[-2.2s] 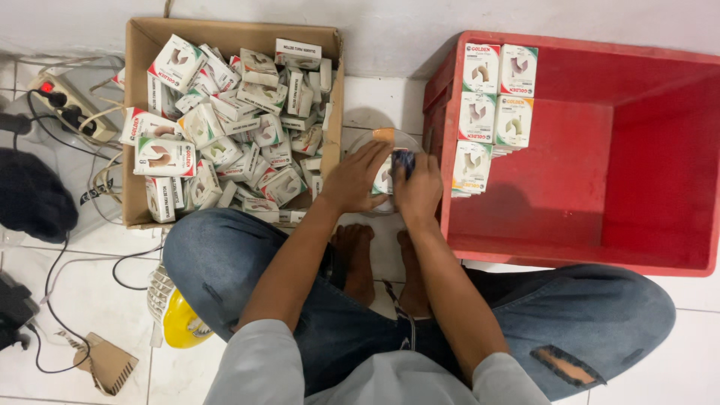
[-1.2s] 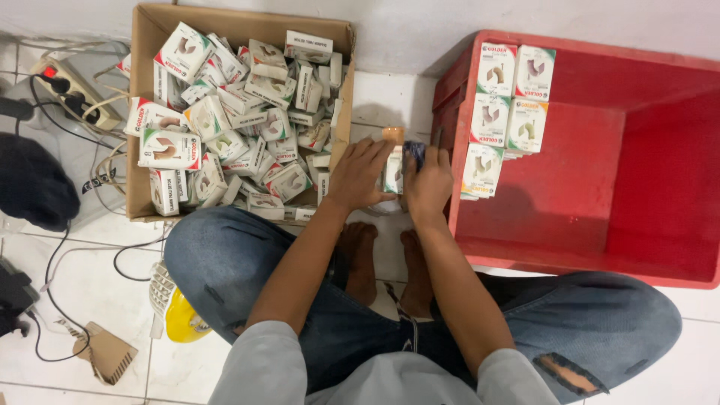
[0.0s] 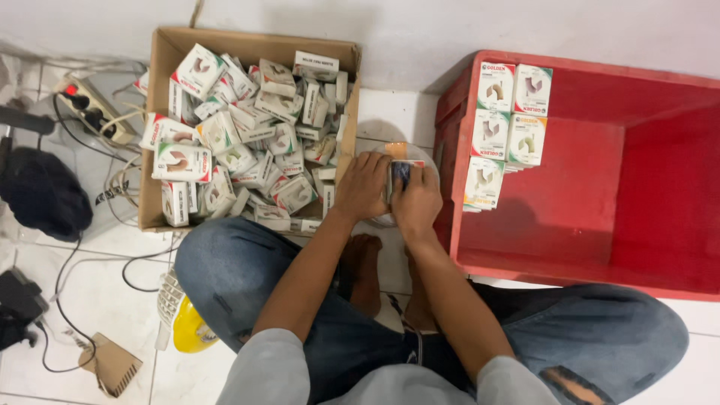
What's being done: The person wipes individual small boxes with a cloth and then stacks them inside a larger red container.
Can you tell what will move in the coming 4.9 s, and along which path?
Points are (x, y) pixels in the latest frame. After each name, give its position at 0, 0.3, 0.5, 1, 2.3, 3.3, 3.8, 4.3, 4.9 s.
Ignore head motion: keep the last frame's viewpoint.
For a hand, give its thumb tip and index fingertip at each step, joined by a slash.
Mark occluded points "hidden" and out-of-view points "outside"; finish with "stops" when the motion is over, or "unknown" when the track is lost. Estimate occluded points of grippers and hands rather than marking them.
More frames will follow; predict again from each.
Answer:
dark blue cloth: (401, 173) (394, 187) (416, 162) (418, 157) (417, 194) (406, 199) (406, 198) (425, 183) (390, 183)
left hand: (386, 190)/(392, 158) (384, 183)/(392, 157) (402, 207)/(390, 158) (403, 209)/(391, 159) (415, 211)/(408, 150) (408, 203)/(393, 158) (404, 195)/(396, 158) (405, 213)/(413, 159) (380, 206)/(379, 144)
right hand: (401, 180)/(412, 172) (394, 196)/(402, 187) (414, 168)/(426, 164) (416, 167)/(429, 161) (417, 193)/(427, 194) (407, 204)/(415, 201) (404, 205)/(415, 202) (422, 186)/(433, 187) (391, 190)/(399, 180)

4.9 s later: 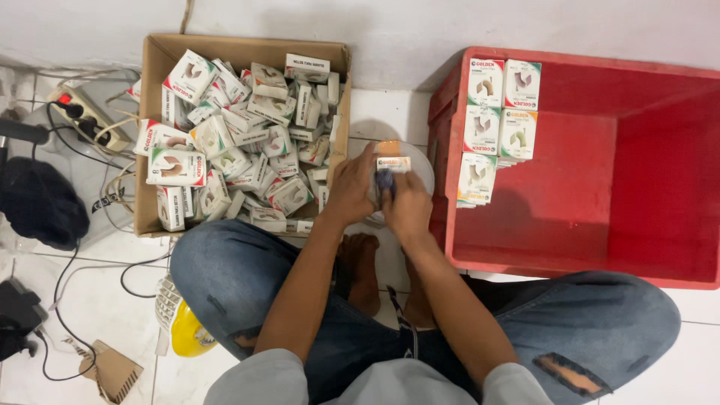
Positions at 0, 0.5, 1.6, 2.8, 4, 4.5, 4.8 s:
dark blue cloth: (385, 182) (389, 189) (422, 184) (495, 196) (511, 188) (587, 170) (440, 160)
small white box with orange corner: (393, 175) (395, 177) (401, 179) (486, 193) (492, 186) (492, 186) hidden
left hand: (375, 206)/(372, 144) (379, 205)/(374, 144) (387, 190)/(382, 172) (493, 194)/(484, 199) (524, 194)/(517, 204) (531, 209)/(518, 198) (398, 161)/(385, 148)
right hand: (385, 189)/(394, 179) (391, 199)/(398, 190) (416, 187)/(423, 188) (496, 196)/(499, 197) (511, 187)/(511, 191) (597, 169)/(597, 174) (446, 158)/(452, 150)

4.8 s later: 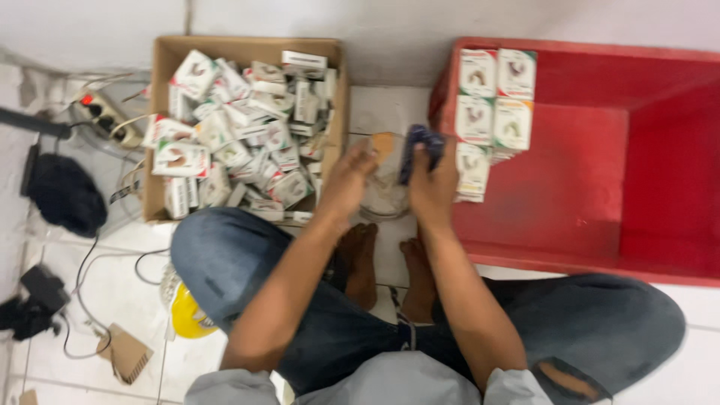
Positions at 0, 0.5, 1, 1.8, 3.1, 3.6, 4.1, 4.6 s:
dark blue cloth: (420, 149) (288, 153) (314, 160) (365, 173) (390, 181) (386, 180) (379, 178) (379, 165)
small white box with red and green corners: (290, 188) hidden hidden (339, 147) (384, 174) stops
left hand: (379, 150)/(371, 139) (275, 144)/(254, 156) (280, 168)/(262, 187) (326, 157)/(321, 117) (374, 199)/(367, 141) (373, 201)/(365, 143) (366, 202)/(364, 146) (370, 200)/(361, 141)
right hand: (424, 146)/(433, 139) (271, 154)/(281, 151) (275, 173)/(287, 160) (360, 163)/(373, 159) (392, 190)/(398, 181) (388, 186)/(393, 180) (380, 185)/(388, 174) (381, 171)/(389, 162)

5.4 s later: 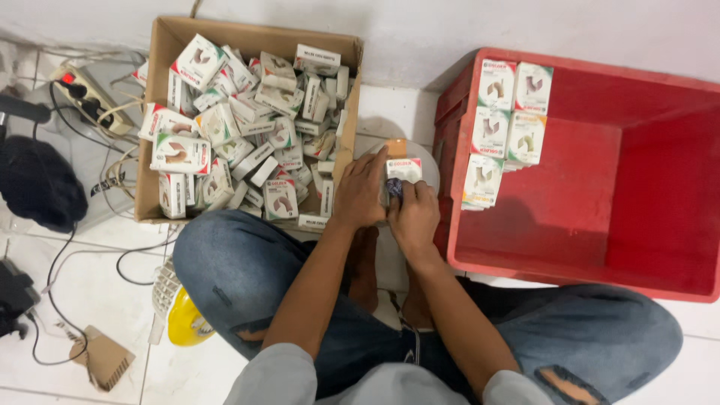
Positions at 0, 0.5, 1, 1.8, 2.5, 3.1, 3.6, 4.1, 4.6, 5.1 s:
dark blue cloth: (395, 189) (393, 184) (399, 169) (396, 185) (412, 163) (391, 186) (394, 174) (397, 170) (405, 162) (409, 159)
right hand: (398, 197)/(403, 186) (397, 192)/(401, 179) (403, 180)/(410, 167) (398, 195)/(404, 182) (411, 174)/(421, 163) (397, 196)/(400, 184) (400, 188)/(404, 173) (400, 182)/(407, 168) (408, 176)/(415, 162) (410, 172)/(419, 162)

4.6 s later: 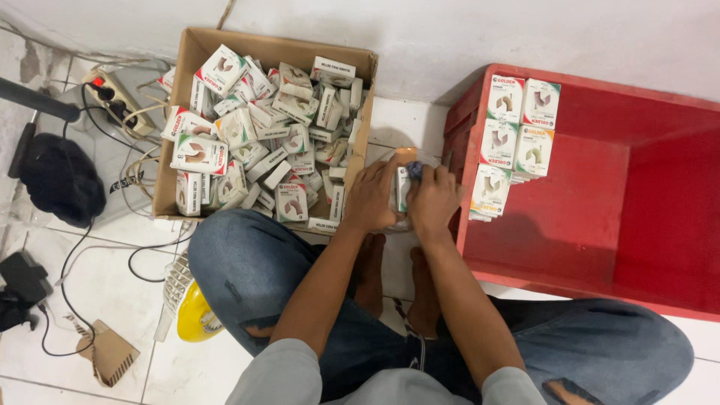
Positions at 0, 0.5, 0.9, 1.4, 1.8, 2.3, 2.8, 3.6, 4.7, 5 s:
dark blue cloth: (414, 170) (418, 167) (407, 190) (427, 189) (442, 191) (402, 185) (401, 189) (403, 177) (414, 202) (403, 198)
left hand: (399, 214)/(396, 155) (399, 217)/(396, 156) (397, 210)/(399, 154) (416, 216)/(421, 159) (414, 223)/(421, 161) (393, 210)/(394, 155) (396, 203)/(395, 154) (401, 208)/(394, 152) (405, 220)/(400, 162) (404, 213)/(400, 158)
right hand: (417, 184)/(424, 170) (418, 180)/(427, 170) (412, 201)/(417, 191) (426, 187)/(429, 190) (440, 192)/(449, 192) (403, 192)/(412, 182) (403, 201)/(410, 191) (409, 187)/(409, 174) (424, 209)/(417, 195) (411, 204)/(408, 192)

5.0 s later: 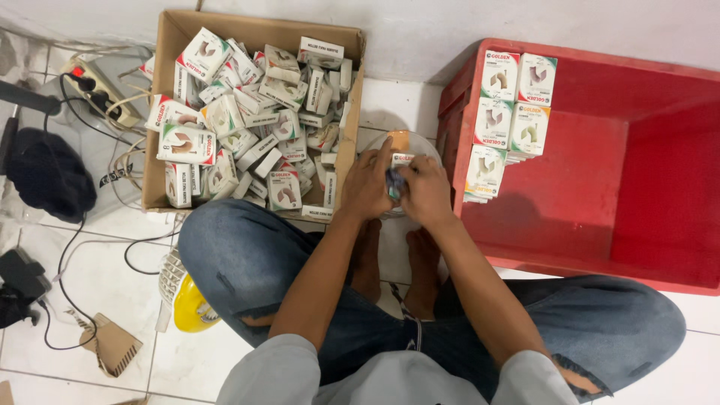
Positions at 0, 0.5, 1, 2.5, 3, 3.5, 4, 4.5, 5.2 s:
dark blue cloth: (395, 180) (425, 152) (471, 173) (506, 183) (557, 191) (359, 140) (287, 166) (306, 137) (422, 176)
small white box with red and green corners: (405, 177) (404, 178) (442, 164) (491, 180) hidden hidden hidden hidden hidden
small white box with red top stripe: (285, 190) (285, 190) (285, 190) (285, 190) (285, 190) (285, 190) (285, 167) (286, 138) (406, 177)
left hand: (396, 196)/(390, 139) (402, 207)/(393, 139) (426, 178)/(423, 153) (521, 212)/(522, 215) (519, 212)/(516, 209) (277, 150)/(257, 155) (284, 160)/(248, 179) (267, 142)/(247, 130) (392, 205)/(392, 141)
right hand: (404, 186)/(400, 174) (426, 162)/(433, 154) (468, 175)/(471, 173) (499, 184)/(500, 183) (563, 183)/(563, 180) (358, 137)/(375, 122) (280, 167)/(290, 154) (304, 137)/(309, 131) (423, 180)/(430, 177)

